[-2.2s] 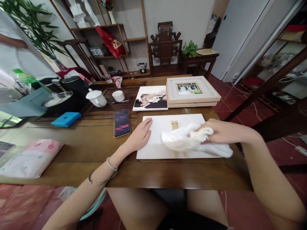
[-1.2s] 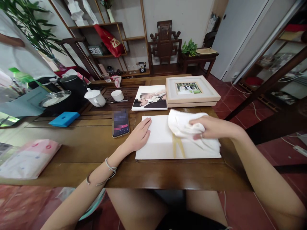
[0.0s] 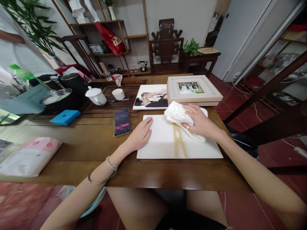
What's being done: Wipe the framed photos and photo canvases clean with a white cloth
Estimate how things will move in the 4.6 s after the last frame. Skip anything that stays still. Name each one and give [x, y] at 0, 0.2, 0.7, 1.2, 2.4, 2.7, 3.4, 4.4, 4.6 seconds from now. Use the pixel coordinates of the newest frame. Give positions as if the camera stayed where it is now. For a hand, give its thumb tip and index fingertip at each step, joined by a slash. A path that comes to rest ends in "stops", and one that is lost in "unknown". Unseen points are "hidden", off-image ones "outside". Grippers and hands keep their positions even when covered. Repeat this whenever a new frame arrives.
white cloth: [183, 119] [177, 123] [182, 123] [174, 121] [169, 130] [173, 123] [159, 158] [195, 128] [193, 154]
right hand: [182, 125]/[181, 120] [181, 136]/[175, 131] [182, 127]/[177, 116] [178, 131]/[170, 123] [174, 145]/[165, 134] [181, 136]/[170, 131] [170, 174]/[159, 162] [197, 133]/[187, 130] [195, 153]/[186, 152]

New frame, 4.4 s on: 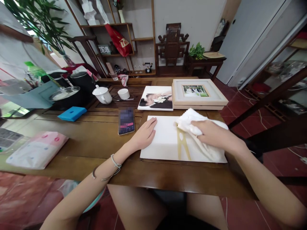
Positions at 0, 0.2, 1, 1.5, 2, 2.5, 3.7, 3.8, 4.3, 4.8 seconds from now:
white cloth: [199, 131] [197, 156] [196, 137] [191, 148] [185, 118] [189, 130] [165, 155] [164, 153] [179, 126] [183, 152]
right hand: [202, 136]/[192, 133] [200, 156]/[190, 154] [196, 143]/[190, 138] [197, 149]/[192, 150] [186, 131]/[185, 123] [194, 141]/[191, 134] [181, 168]/[165, 162] [179, 165]/[164, 160] [181, 134]/[175, 125] [190, 162]/[176, 150]

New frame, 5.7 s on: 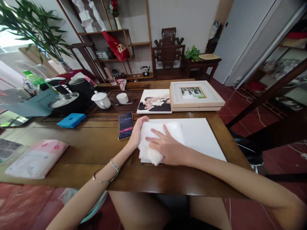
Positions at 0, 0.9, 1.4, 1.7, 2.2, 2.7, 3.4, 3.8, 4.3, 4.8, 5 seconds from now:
white cloth: [159, 141] [204, 142] [200, 141] [199, 141] [208, 142] [204, 143] stops
dark wedding photo panel with white back: [185, 139] [184, 156] [191, 162] [196, 171] [214, 200] hidden hidden [96, 145] [104, 137] [106, 132] [107, 129]
white couple portrait canvas: [155, 101] [155, 101] [155, 101] [155, 101] [155, 101] [155, 101] [155, 101] [153, 99] [156, 100] [152, 89] [147, 76]
left hand: [142, 120]/[147, 118] [154, 126]/[150, 120] [160, 124]/[153, 119] unknown
right hand: [162, 155]/[150, 150] [196, 165]/[195, 147] [202, 163]/[192, 149] [202, 161]/[191, 150] [210, 154]/[203, 143] [188, 175]/[172, 170] [168, 131]/[169, 125] [156, 119]/[150, 103] [153, 110]/[147, 104] [153, 93]/[146, 90] [155, 78]/[150, 75]

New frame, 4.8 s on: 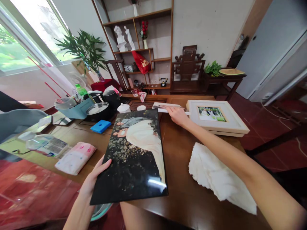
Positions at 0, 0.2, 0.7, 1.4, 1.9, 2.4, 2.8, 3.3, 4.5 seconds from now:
dark wedding photo panel with white back: [134, 153] [134, 151] [162, 129] [170, 121] [173, 121] [170, 128] stops
white couple portrait canvas: [170, 107] [168, 97] [183, 92] [188, 97] [186, 97] [176, 105] [170, 112] [170, 116] [172, 115]
left hand: [115, 161]/[114, 149] [111, 159]/[110, 147] [152, 132]/[151, 127] [164, 119]/[162, 118] [166, 119]/[163, 120] unknown
right hand: [172, 112]/[165, 108] [175, 101]/[171, 97] [192, 100]/[183, 97] [199, 103]/[190, 100] [194, 104]/[186, 101] [181, 111]/[175, 109] [170, 123]/[163, 119] [172, 128]/[164, 122] [183, 143]/[175, 131]

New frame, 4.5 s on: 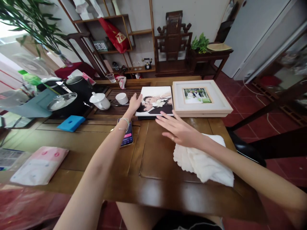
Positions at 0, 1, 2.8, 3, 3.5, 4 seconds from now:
white cloth: [204, 160] [198, 144] [198, 152] [198, 152] [198, 152] [195, 149]
framed green garden wedding photo: [198, 96] [198, 96] [197, 95] [197, 94] [197, 87] [129, 145]
left hand: [144, 94]/[142, 94] [191, 133]/[190, 132] [180, 106]/[175, 104] [180, 104]/[175, 104] [174, 112]/[171, 108] [91, 207]/[94, 187]
right hand: [165, 132]/[155, 121] [200, 166]/[198, 149] [222, 102]/[224, 102] [224, 100]/[224, 101] [245, 96]/[241, 92] [206, 172]/[193, 151]

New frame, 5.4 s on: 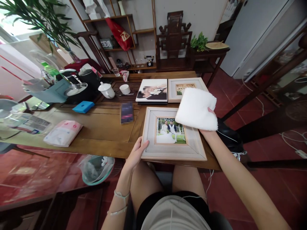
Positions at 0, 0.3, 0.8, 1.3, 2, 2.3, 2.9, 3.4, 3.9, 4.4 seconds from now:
white cloth: [197, 110] [198, 111] [199, 110] [197, 105] [187, 128] [186, 123] [187, 124] [169, 147] [185, 142] [187, 110]
framed green garden wedding photo: [171, 131] [170, 131] [169, 129] [171, 127] [167, 124] stops
left hand: [149, 140]/[149, 138] [151, 137]/[147, 129] [152, 132]/[153, 121] [152, 133]/[154, 121] [152, 133]/[154, 122] [152, 132]/[155, 122] [153, 133]/[156, 122] [150, 130]/[154, 121] [151, 131]/[154, 122] [153, 133]/[155, 122]
right hand: [207, 108]/[199, 105] [207, 109]/[202, 106] [209, 108]/[205, 104] [200, 119]/[200, 110] [190, 140]/[181, 132] [191, 134]/[179, 121] [193, 135]/[178, 125] [172, 157]/[159, 148] [184, 156]/[171, 142] [191, 121]/[186, 115]

